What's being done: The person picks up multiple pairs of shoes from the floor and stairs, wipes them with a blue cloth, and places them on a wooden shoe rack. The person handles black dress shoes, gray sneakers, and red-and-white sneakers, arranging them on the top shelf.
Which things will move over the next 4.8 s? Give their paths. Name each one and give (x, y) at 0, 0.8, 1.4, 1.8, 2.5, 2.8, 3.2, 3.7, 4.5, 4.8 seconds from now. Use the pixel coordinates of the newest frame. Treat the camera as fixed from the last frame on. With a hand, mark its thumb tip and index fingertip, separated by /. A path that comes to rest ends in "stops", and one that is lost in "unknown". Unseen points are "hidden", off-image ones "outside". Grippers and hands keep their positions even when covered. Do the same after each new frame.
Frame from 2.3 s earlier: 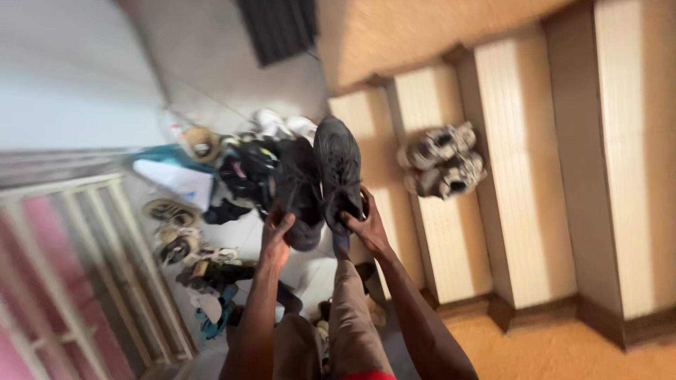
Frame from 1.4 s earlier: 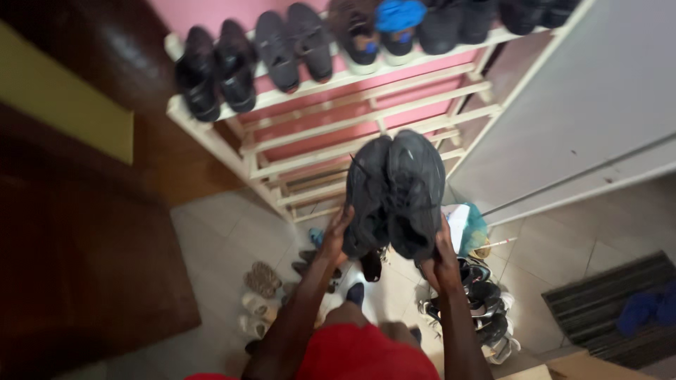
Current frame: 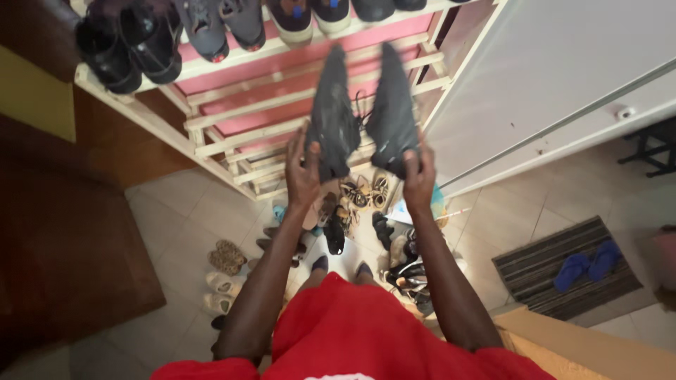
black chunky sneaker: (334, 116) (308, 107) (298, 114) (295, 115) (303, 87) (328, 52) outside outside outside outside
black chunky sneaker: (392, 112) (342, 105) (337, 110) (362, 100) (360, 75) (387, 41) outside outside outside outside
left hand: (316, 144)/(304, 123) (315, 142)/(297, 118) (291, 145)/(279, 125) (266, 151)/(277, 129) (281, 130)/(279, 108) (302, 100)/(300, 76) (385, 102)/(330, 8) (420, 47)/outside outside outside
right hand: (409, 155)/(421, 134) (359, 156)/(376, 133) (349, 167)/(358, 133) (395, 148)/(392, 120) (401, 131)/(389, 96) (381, 126)/(424, 71) (408, 93)/(425, 70) (434, 52)/(448, 41) outside outside

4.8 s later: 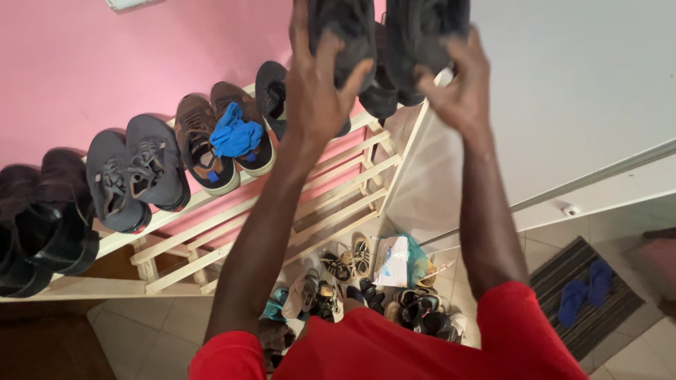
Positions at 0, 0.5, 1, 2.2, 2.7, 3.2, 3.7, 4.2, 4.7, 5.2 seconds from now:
black chunky sneaker: (342, 32) (368, 6) (391, 35) (394, 43) stops
black chunky sneaker: (426, 34) (439, 14) (435, 25) (440, 26) stops
left hand: (370, 59)/(339, 38) (400, 44)/(367, 27) (416, 55)/(380, 28) (427, 77)/(369, 60) (422, 79)/(368, 64) (425, 81)/(373, 59) (420, 103)/(372, 77) (368, 249)/(347, 225) (351, 293)/(352, 256) outside/(391, 373)
right hand: (419, 73)/(426, 45) (457, 33)/(464, 8) (431, 48)/(457, 10) (444, 48)/(463, 34) (437, 58)/(469, 37) (448, 60)/(464, 47) (464, 85)/(476, 74) (404, 240)/(398, 231) (405, 297)/(398, 283) outside

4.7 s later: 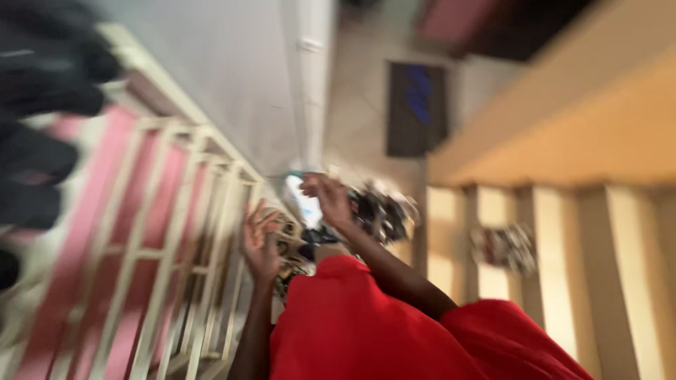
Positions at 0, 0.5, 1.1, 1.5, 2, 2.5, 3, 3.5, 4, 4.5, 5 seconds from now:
gray and white sneaker: (505, 236) (505, 236) (505, 236) (505, 236) (554, 166) (543, 174) (574, 190) (558, 181) (411, 209) (250, 252) (148, 285)
gray and white sneaker: (509, 259) (509, 259) (509, 259) (509, 259) (576, 186) (568, 192) (602, 207) (644, 202) (491, 218) (294, 235) (247, 182)
left hand: (270, 222)/(248, 202) (371, 269)/(353, 231) (496, 241)/(483, 217) (540, 212)/(521, 196) (519, 167)/(485, 171) (508, 186)/(491, 183) (534, 221)/(519, 198) (503, 221)/(489, 191) (382, 232)/(390, 211) (252, 299)/(252, 258) (170, 364)/(142, 339)
right hand: (314, 181)/(304, 178) (415, 238)/(402, 233) (503, 228)/(488, 222) (536, 213)/(529, 212) (521, 195)/(521, 206) (519, 210)/(520, 207) (540, 229)/(546, 230) (550, 225)/(544, 209) (461, 208)/(445, 184) (335, 227)/(314, 201) (291, 199)/(283, 153)

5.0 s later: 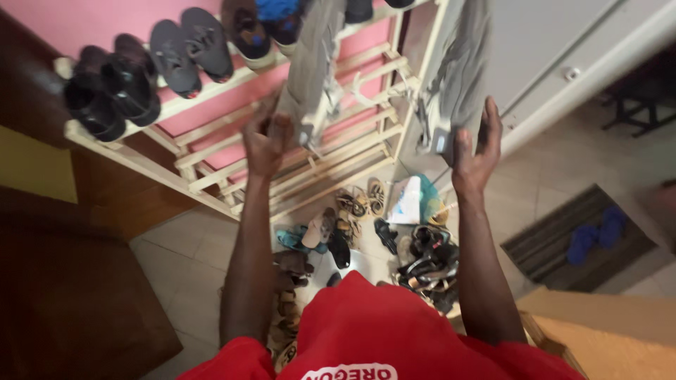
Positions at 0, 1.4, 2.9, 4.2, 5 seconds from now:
gray and white sneaker: (314, 74) (379, 104) (263, 108) outside outside
gray and white sneaker: (457, 84) (403, 106) (315, 99) outside outside
left hand: (275, 116)/(275, 91) (389, 134)/(372, 115) (250, 138)/(261, 124) (154, 6)/(119, 2) (163, 8)/outside
right hand: (463, 132)/(491, 106) (408, 140)/(418, 124) (348, 132)/(341, 116) outside outside

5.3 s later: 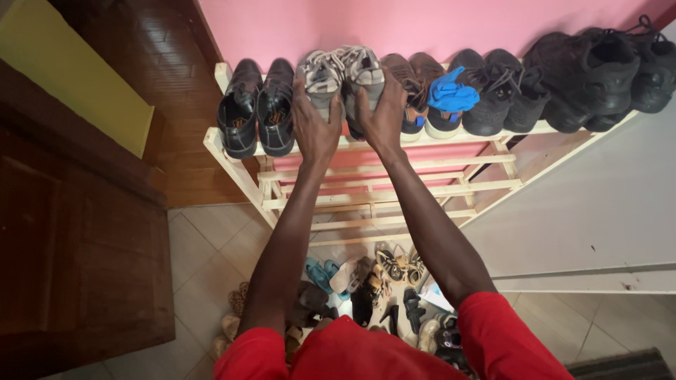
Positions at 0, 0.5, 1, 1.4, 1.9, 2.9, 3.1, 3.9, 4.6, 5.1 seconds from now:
blue cloth: (452, 92) (452, 92) (452, 92) (452, 92) (452, 92) (452, 92) (452, 92) (437, 89) (444, 96) (444, 96)
left hand: (337, 96)/(296, 77) (347, 119)/(297, 87) (349, 128)/(307, 93) (353, 130)/(319, 95) (368, 123)/(347, 99) (317, 84)/(275, 66) (335, 106)/(294, 83) (417, 127)/(416, 102) (410, 141)/(411, 104) (411, 140)/(401, 110)
right hand: (361, 91)/(385, 67) (359, 121)/(399, 86) (372, 142)/(403, 108) (429, 328)/(429, 326) (424, 218)/(428, 208) (349, 110)/(385, 50) (389, 108)/(403, 76) (431, 90)/(438, 100) (428, 129)/(466, 89) (426, 134)/(463, 107)

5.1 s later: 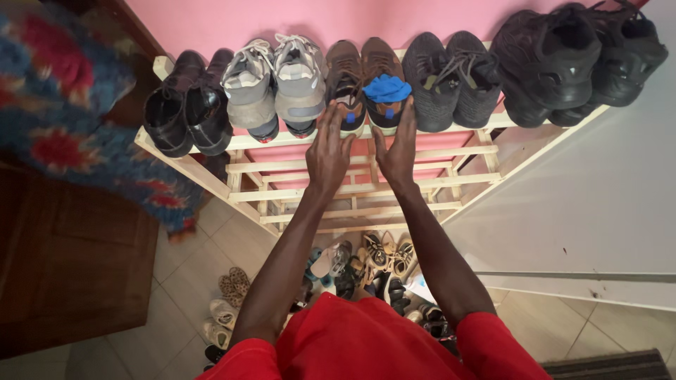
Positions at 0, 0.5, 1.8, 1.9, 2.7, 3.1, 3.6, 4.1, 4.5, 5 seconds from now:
red and white sneaker: hidden hidden outside outside outside outside outside (417, 379) (432, 336) (332, 242)
left hand: (354, 137)/(337, 107) (361, 155)/(358, 137) outside outside outside outside outside outside outside outside/(273, 369)
right hand: (374, 128)/(411, 100) (372, 170)/(392, 135) outside outside outside outside outside outside outside outside

